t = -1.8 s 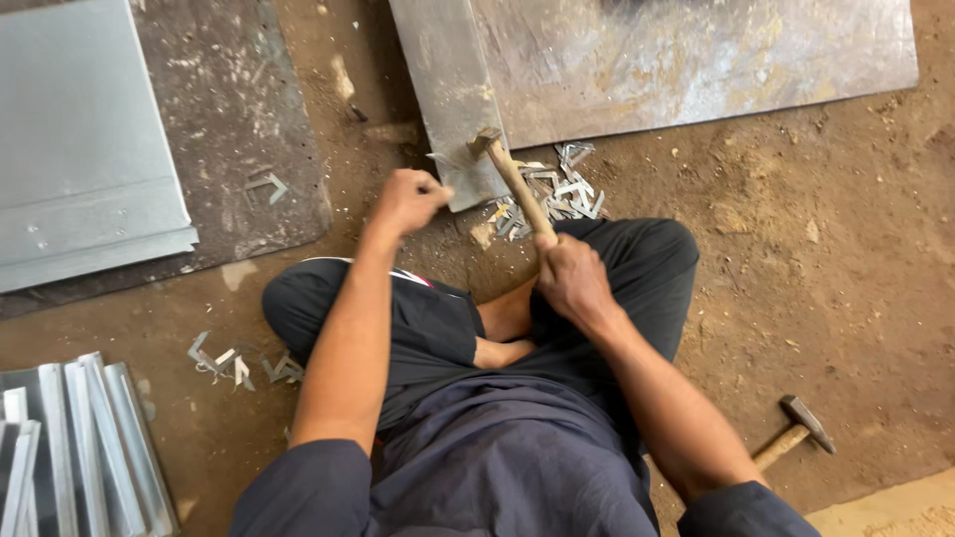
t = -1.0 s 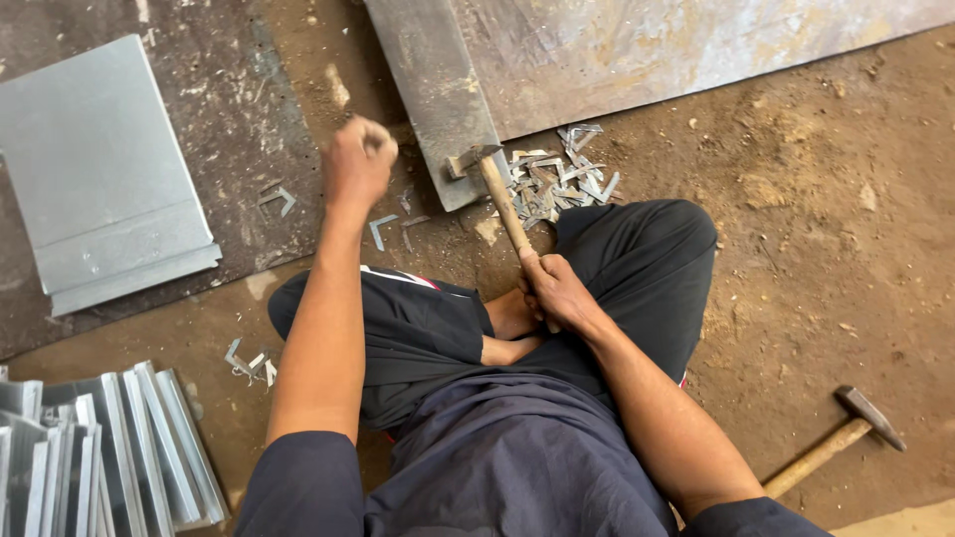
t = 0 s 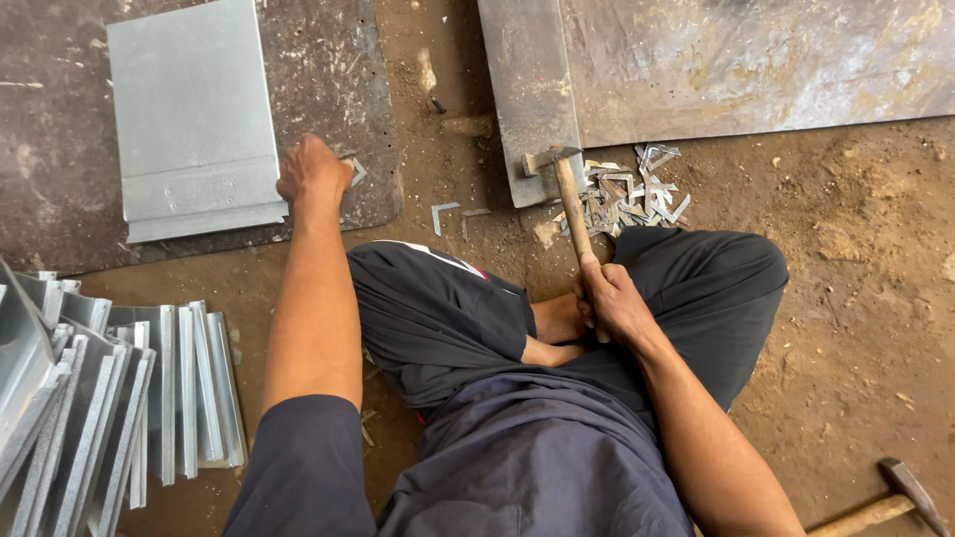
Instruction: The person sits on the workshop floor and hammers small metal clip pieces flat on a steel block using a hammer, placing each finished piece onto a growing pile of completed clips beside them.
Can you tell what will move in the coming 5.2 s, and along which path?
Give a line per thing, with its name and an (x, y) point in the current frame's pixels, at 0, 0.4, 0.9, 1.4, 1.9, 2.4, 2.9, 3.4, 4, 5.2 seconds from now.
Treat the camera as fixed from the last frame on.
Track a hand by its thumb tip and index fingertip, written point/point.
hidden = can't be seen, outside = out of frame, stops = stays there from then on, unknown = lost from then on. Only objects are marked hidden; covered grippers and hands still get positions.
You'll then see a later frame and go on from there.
wooden-handled hammer: (571, 206) (575, 208) (576, 209) (587, 206) (608, 192) (589, 196) (585, 226) (603, 209) (586, 190) (582, 227)
L-shaped metal clip: (470, 218) (470, 218) (497, 189) (529, 156) (546, 161) (544, 155) (545, 156) (541, 149) (541, 149) hidden
left hand: (349, 165)/(324, 157) (455, 196)/(459, 188) (460, 228)/(463, 210) (530, 163)/(540, 152) (532, 156)/(530, 150) (534, 154)/(530, 149) (533, 152)/(530, 146) (532, 157)/(527, 116) (538, 183)/(517, 144) (618, 159)/(610, 138)
right hand: (585, 255)/(582, 296) (589, 254)/(584, 297) (589, 251)/(584, 296) (594, 268)/(611, 288) (619, 262)/(623, 288) (608, 261)/(621, 281) (602, 286)/(616, 306) (611, 269)/(622, 297) (601, 255)/(614, 277) (584, 268)/(597, 292)

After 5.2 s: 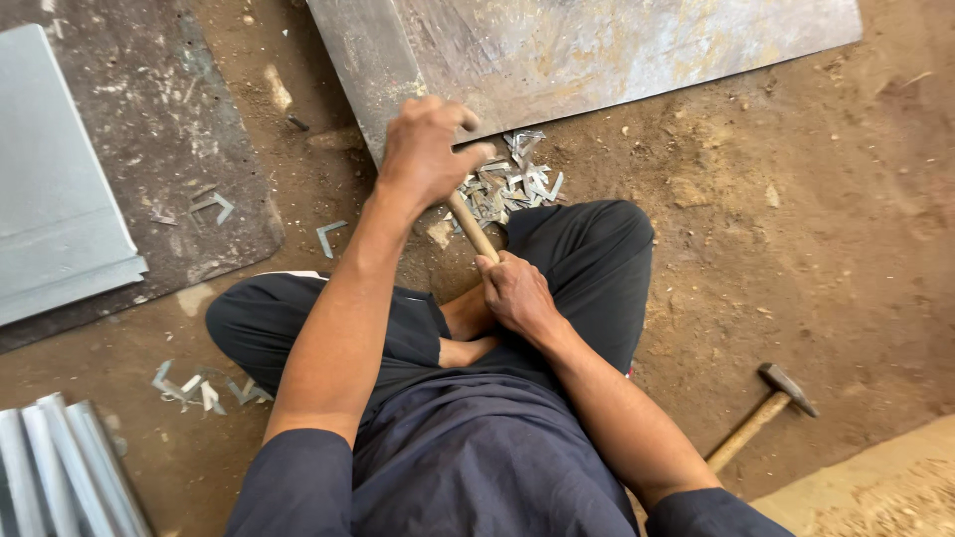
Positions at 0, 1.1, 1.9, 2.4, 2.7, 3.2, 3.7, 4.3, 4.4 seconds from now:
wooden-handled hammer: (469, 224) (451, 206) (451, 206) (461, 202) (477, 203) (463, 187) (451, 169) (483, 204) (480, 204)
L-shaped metal clip: (327, 234) (334, 236) (335, 239) (409, 156) (406, 172) (409, 145) (416, 160) stops
left hand: (484, 153)/(471, 134) (317, 230)/(320, 223) (330, 235)/(326, 222) (407, 156)/(402, 150) (390, 175)/(384, 158) (410, 171)/(401, 172) (411, 169)/(400, 166) (403, 152)/(403, 135) (404, 153)/(401, 144)
right hand: (478, 262)/(496, 282) (473, 256)/(491, 276) (474, 256)/(493, 279) (481, 252)/(500, 275) (492, 254)/(506, 278) (484, 239)/(506, 265) (478, 220)/(504, 249) (506, 260)/(522, 284) (502, 260)/(516, 283)

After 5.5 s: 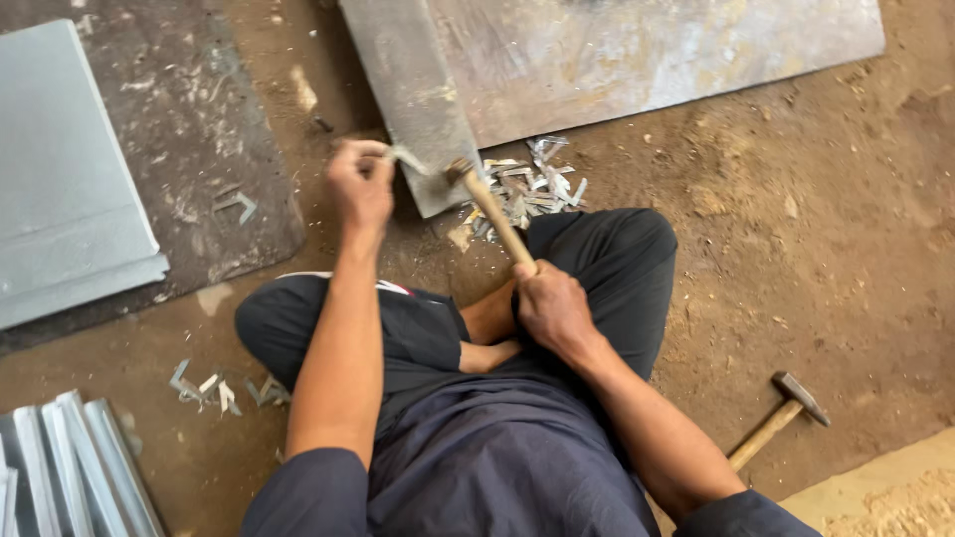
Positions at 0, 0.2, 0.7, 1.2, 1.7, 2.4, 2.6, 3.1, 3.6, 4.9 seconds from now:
wooden-handled hammer: (491, 212) (466, 222) (465, 223) (480, 214) (481, 223) (475, 213) (495, 210) (488, 176) (498, 190) (487, 200)
L-shaped metal clip: (409, 158) (427, 127) hidden hidden hidden hidden hidden hidden hidden hidden
L-shaped metal clip: hidden hidden hidden (264, 388) (266, 390) (344, 167) (419, 154) (442, 156) stops
left hand: (389, 152)/(385, 150) (407, 135)/(409, 129) (321, 166)/(310, 150) (272, 396)/(238, 388) (259, 387)/(248, 388) (317, 171)/(309, 164) (419, 150)/(413, 141) (419, 155)/(415, 152) (421, 157)/(416, 155) (427, 189)/(416, 188)
right hand: (517, 269)/(525, 282) (494, 275)/(512, 290) (492, 273)/(509, 295) (503, 263)/(519, 290) (502, 269)/(521, 293) (501, 263)/(521, 286) (516, 264)/(532, 291) (512, 242)/(525, 267) (519, 248)/(529, 268) (514, 259)/(531, 283)

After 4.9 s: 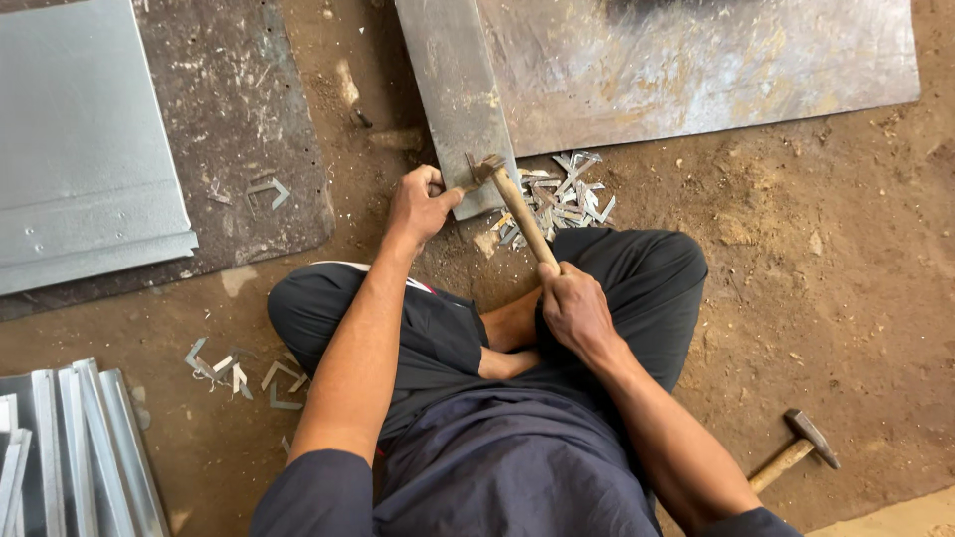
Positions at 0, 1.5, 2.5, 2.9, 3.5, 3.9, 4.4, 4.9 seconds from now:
wooden-handled hammer: (519, 212) (511, 238) (511, 223) (507, 218) (531, 218) (526, 195) (509, 176) (533, 215)
L-shaped metal clip: (473, 170) (563, 135) hidden hidden hidden hidden hidden hidden
L-shaped metal clip: (278, 371) (278, 371) (270, 381) (233, 215) (474, 163) (476, 162) (478, 163) (470, 159)
left hand: (459, 196)/(448, 193) (528, 153)/(521, 158) (292, 384)/(256, 376) (231, 222)/(229, 218) (470, 185)/(463, 170) (466, 183)/(449, 179) (468, 181)/(450, 177) (460, 159)/(463, 141)
right hand: (542, 272)/(555, 297) (520, 276)/(537, 302) (526, 274)/(543, 300) (527, 269)/(544, 297) (545, 277)/(558, 303) (541, 253)/(548, 274) (530, 231)/(541, 254) (551, 274)/(562, 297)

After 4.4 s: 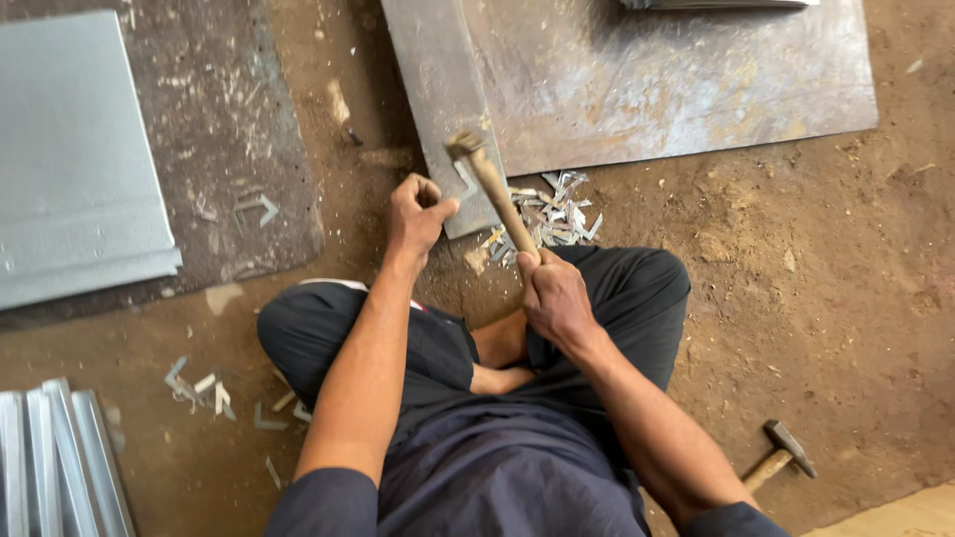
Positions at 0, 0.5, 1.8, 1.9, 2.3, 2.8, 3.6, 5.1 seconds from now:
wooden-handled hammer: (498, 197) (521, 234) (515, 234) (510, 240) (490, 253) (498, 244) (491, 242) (509, 197)
L-shaped metal clip: (467, 183) (460, 180) (444, 181) (425, 176) hidden hidden hidden hidden
L-shaped metal clip: (264, 421) (264, 421) (264, 421) (264, 421) (264, 421) (264, 421) (249, 274) (467, 184)
left hand: (457, 200)/(440, 196) (449, 179)/(453, 162) (430, 186)/(431, 177) (401, 178)/(401, 168) (510, 166)/(506, 133) (193, 408)/(173, 400) (253, 277)/(245, 269) (455, 196)/(447, 195)
right hand: (520, 250)/(529, 272) (539, 291)/(550, 314) (534, 297)/(545, 310) (528, 297)/(538, 314) (505, 296)/(519, 319) (516, 296)/(533, 324) (512, 292)/(529, 318) (528, 260)/(536, 276)

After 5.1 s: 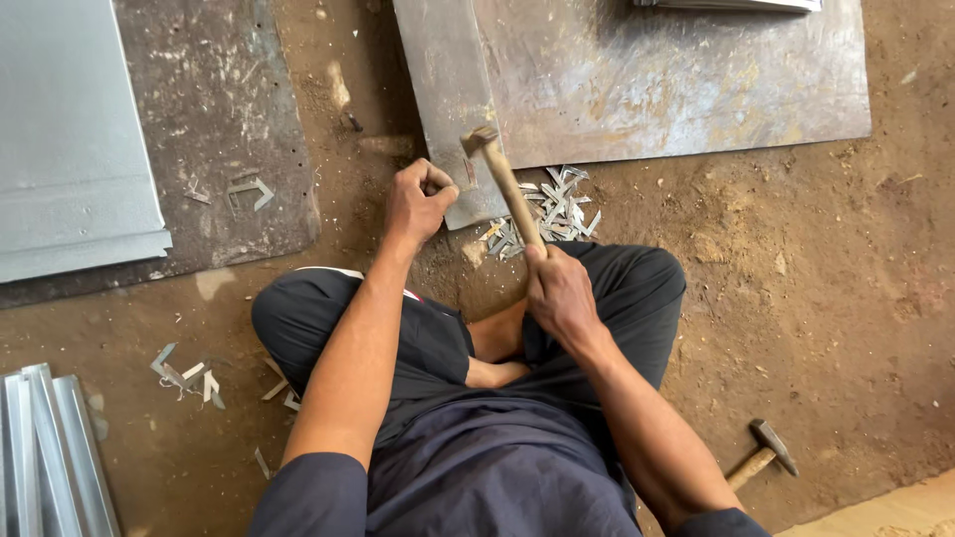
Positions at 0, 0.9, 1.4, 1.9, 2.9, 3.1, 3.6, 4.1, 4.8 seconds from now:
wooden-handled hammer: (510, 191) (524, 205) (522, 193) (519, 223) (500, 236) (502, 235) (502, 240) (496, 233) (512, 227)
L-shaped metal clip: (469, 176) (469, 162) (472, 165) (441, 165) hidden hidden hidden hidden hidden
small bunch of metal clips: hidden hidden hidden hidden (279, 398) (279, 398) (272, 386) (268, 219) (417, 153)
left hand: (454, 187)/(447, 186) (449, 170)/(441, 169) (449, 174)/(442, 171) (416, 171)/(421, 163) (212, 412)/(191, 406) (263, 416)/(238, 408) (282, 398)/(271, 397) (271, 226)/(263, 216) (415, 154)/(410, 144)
right hand: (528, 254)/(534, 271) (542, 276)/(540, 296) (537, 253)/(547, 279) (532, 280)/(542, 306) (516, 286)/(526, 318) (517, 286)/(527, 318) (517, 289)/(529, 321) (514, 281)/(528, 311) (525, 277)/(530, 306)

